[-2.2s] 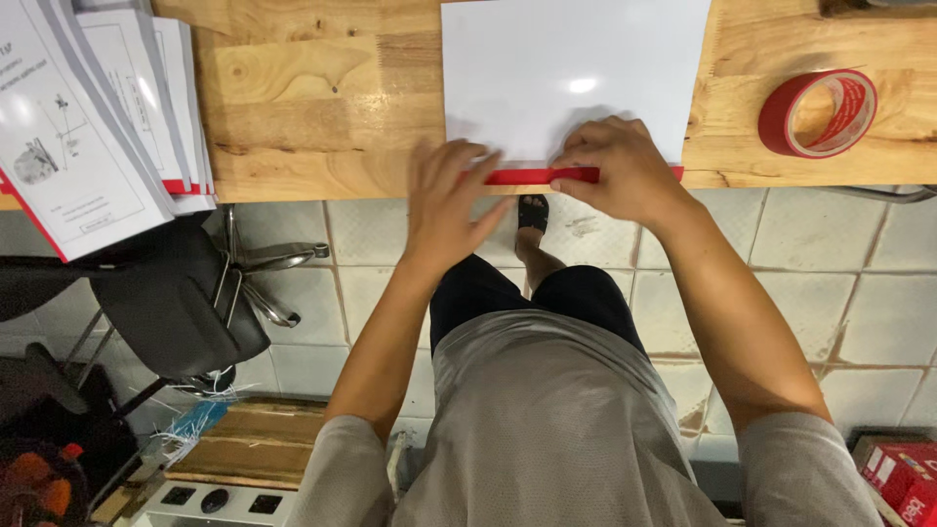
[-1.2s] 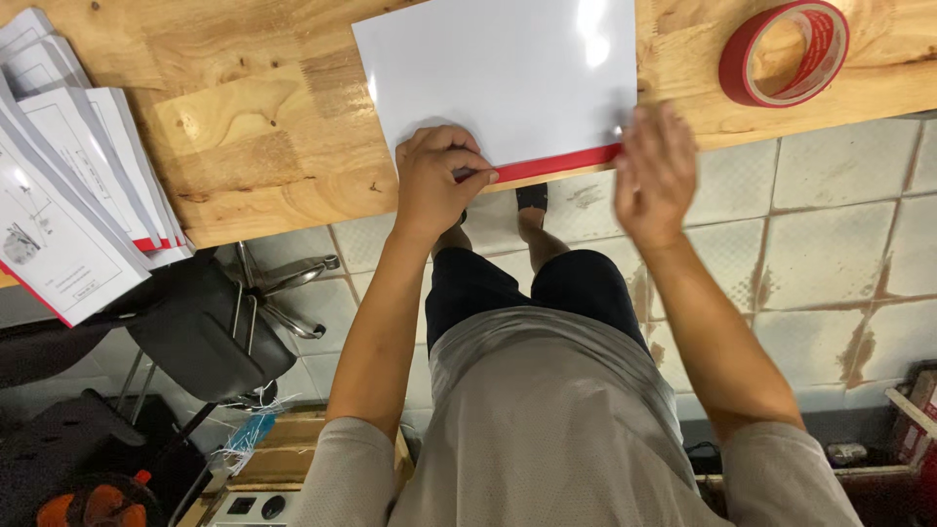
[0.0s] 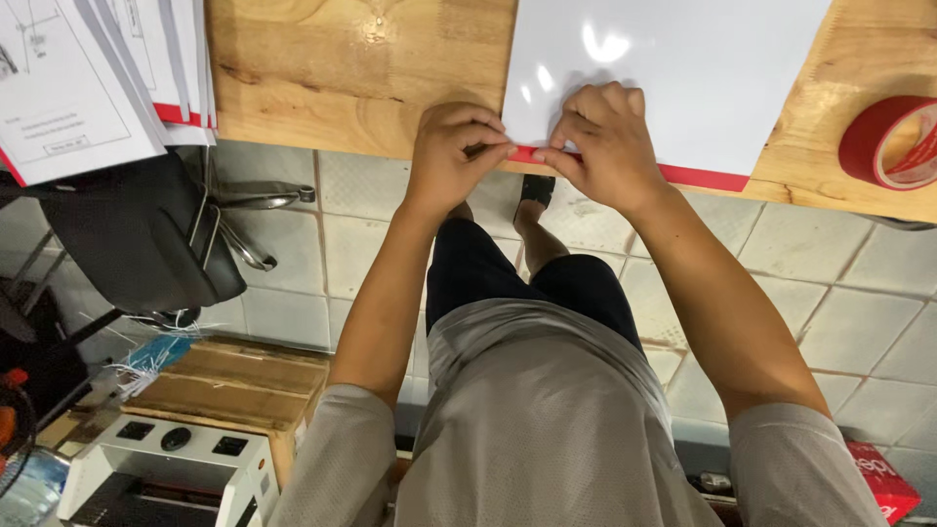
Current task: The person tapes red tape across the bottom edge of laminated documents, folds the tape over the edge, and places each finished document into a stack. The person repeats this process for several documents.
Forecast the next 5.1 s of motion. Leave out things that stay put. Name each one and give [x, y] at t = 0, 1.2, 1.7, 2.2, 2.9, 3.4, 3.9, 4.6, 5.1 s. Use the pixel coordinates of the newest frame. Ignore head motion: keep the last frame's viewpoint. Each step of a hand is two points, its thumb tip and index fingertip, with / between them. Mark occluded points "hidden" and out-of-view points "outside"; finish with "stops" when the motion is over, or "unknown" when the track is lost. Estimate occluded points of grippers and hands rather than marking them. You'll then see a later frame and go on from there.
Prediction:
red tape roll: [893, 143] [893, 143] [893, 143] [893, 143] [893, 143] [893, 143] [893, 143] [893, 143] [708, 286]
laminated white document booklet: [656, 66] [672, 88] [406, 159] outside outside outside [53, 6] stops
laminated white document booklet: hidden hidden hidden outside [694, 66] [677, 93] [647, 91] [666, 89] [658, 83]
left hand: [513, 151]/[502, 138] [620, 216]/[619, 152] [221, 172]/[228, 170] outside outside outside unknown
right hand: [534, 165]/[562, 149] [835, 234]/[872, 195] outside outside [607, 172]/[598, 146] [568, 190]/[580, 151] [562, 197]/[583, 146] [788, 219]/[845, 183] [794, 372]/[786, 350]

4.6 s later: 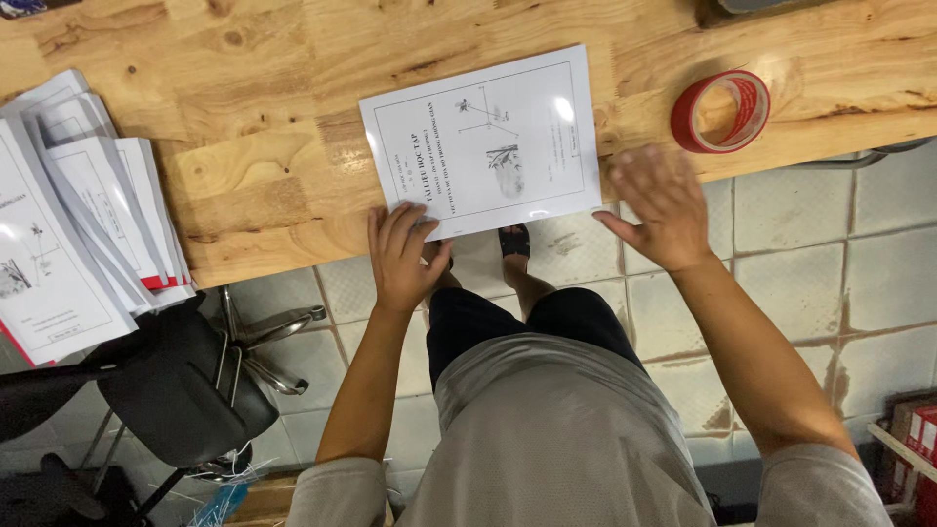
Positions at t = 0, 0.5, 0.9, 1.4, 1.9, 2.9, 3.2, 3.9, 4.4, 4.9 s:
red tape roll: [720, 111] [586, 277] [575, 293] [632, 268] [689, 198] [707, 186] [705, 187] [693, 176] [686, 182] [695, 177]
left hand: [446, 241]/[434, 225] [555, 248]/[575, 210] [443, 252]/[452, 253] [312, 265]/[320, 266] [363, 268]/[363, 267] [390, 235]/[385, 227] [387, 234]/[386, 228] [382, 226]/[375, 227] [578, 192]/[510, 116] [593, 187]/[519, 106]
right hand: [615, 204]/[630, 165] [626, 328]/[619, 312] [575, 333]/[569, 299] [578, 322]/[607, 330] [650, 230]/[667, 201] [666, 204]/[685, 182] [663, 203]/[683, 182] [671, 196]/[677, 186] [681, 188]/[691, 192] [689, 182]/[699, 181]

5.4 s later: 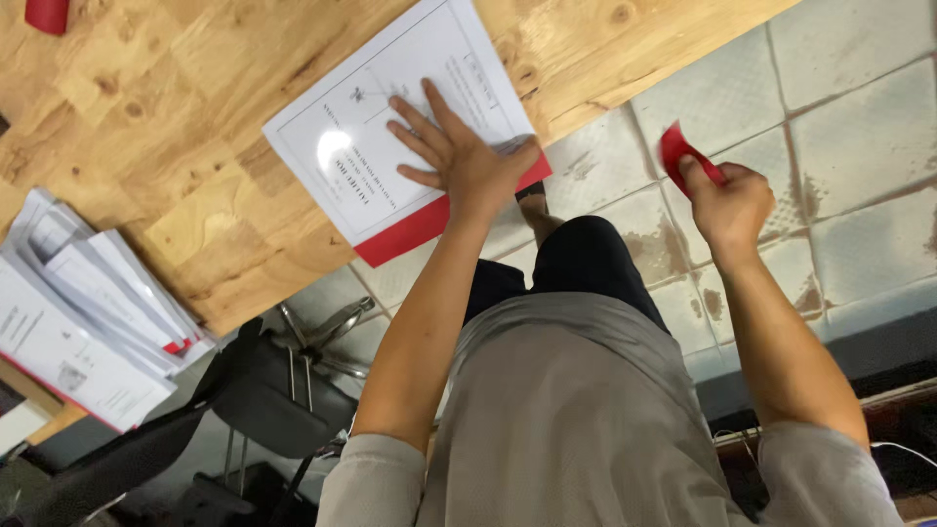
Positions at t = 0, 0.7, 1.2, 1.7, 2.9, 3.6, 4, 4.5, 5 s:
red tape roll: [700, 165] [598, 71] stops
laminated white document booklet: [407, 124] [400, 135] [388, 138] [357, 176] [387, 123] [374, 134] [379, 128] [385, 140] [394, 129]
left hand: [543, 145]/[423, 83] [401, 264]/[356, 238] [399, 250]/[377, 226] [300, 306]/[263, 312] [398, 228]/[394, 227] [405, 232]/[385, 220] [371, 249]/[293, 243] [400, 252]/[365, 228] [407, 218]/[396, 218]
right hand: [677, 155]/[692, 184] [507, 223]/[470, 172] [497, 211]/[460, 186] [374, 228]/[359, 205] [437, 223]/[446, 183] [409, 222]/[412, 210] [414, 220]/[422, 210] [437, 221]/[419, 188] [513, 161]/[516, 148]

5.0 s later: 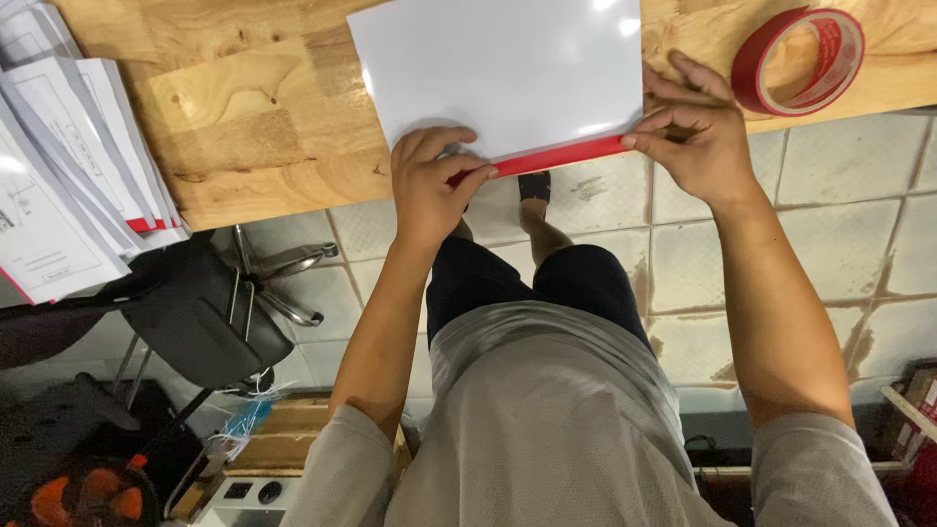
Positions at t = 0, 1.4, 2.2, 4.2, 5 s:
laminated white document booklet: [502, 73] [499, 75] [505, 79] outside [13, 192]
laminated white document booklet: hidden hidden hidden outside [507, 97]
left hand: [495, 172]/[481, 169] [422, 192]/[403, 186] [399, 186]/[366, 155] [10, 280]/[28, 282] [433, 211]/[421, 180]
right hand: [620, 146]/[630, 132] [441, 190]/[454, 174] [472, 236]/[465, 180] [549, 46]/outside [597, 184]/[594, 143]

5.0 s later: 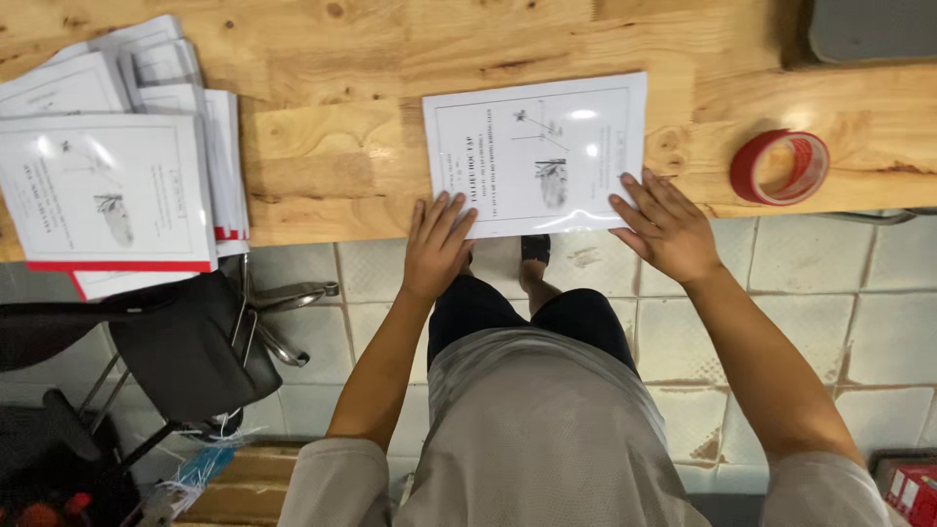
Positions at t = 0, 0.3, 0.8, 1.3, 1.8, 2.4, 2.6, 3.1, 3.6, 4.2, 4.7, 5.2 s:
red tape roll: [779, 167] [779, 167] [638, 267] [582, 356] [652, 281] [718, 231] [752, 226] [762, 221] [758, 222] [751, 220] [742, 221] [721, 212]
left hand: [474, 238]/[471, 211] [491, 244]/[483, 215] [628, 266]/[633, 221] [473, 276]/[478, 273] [360, 263]/[365, 260] [387, 253]/[387, 250] [411, 248]/[408, 241] [431, 222]/[425, 211] [431, 220]/[429, 212] [424, 216]/[426, 210] [442, 217]/[410, 204] [630, 204]/[572, 121]
right hand: [615, 229]/[616, 196] [664, 226]/[697, 184] [671, 327]/[673, 305] [611, 377]/[603, 362] [611, 317]/[637, 326] [688, 261]/[710, 231] [702, 243]/[728, 218] [721, 236]/[745, 216] [712, 231]/[734, 213] [717, 236]/[737, 219] [716, 229]/[731, 214] [721, 221]/[733, 215]

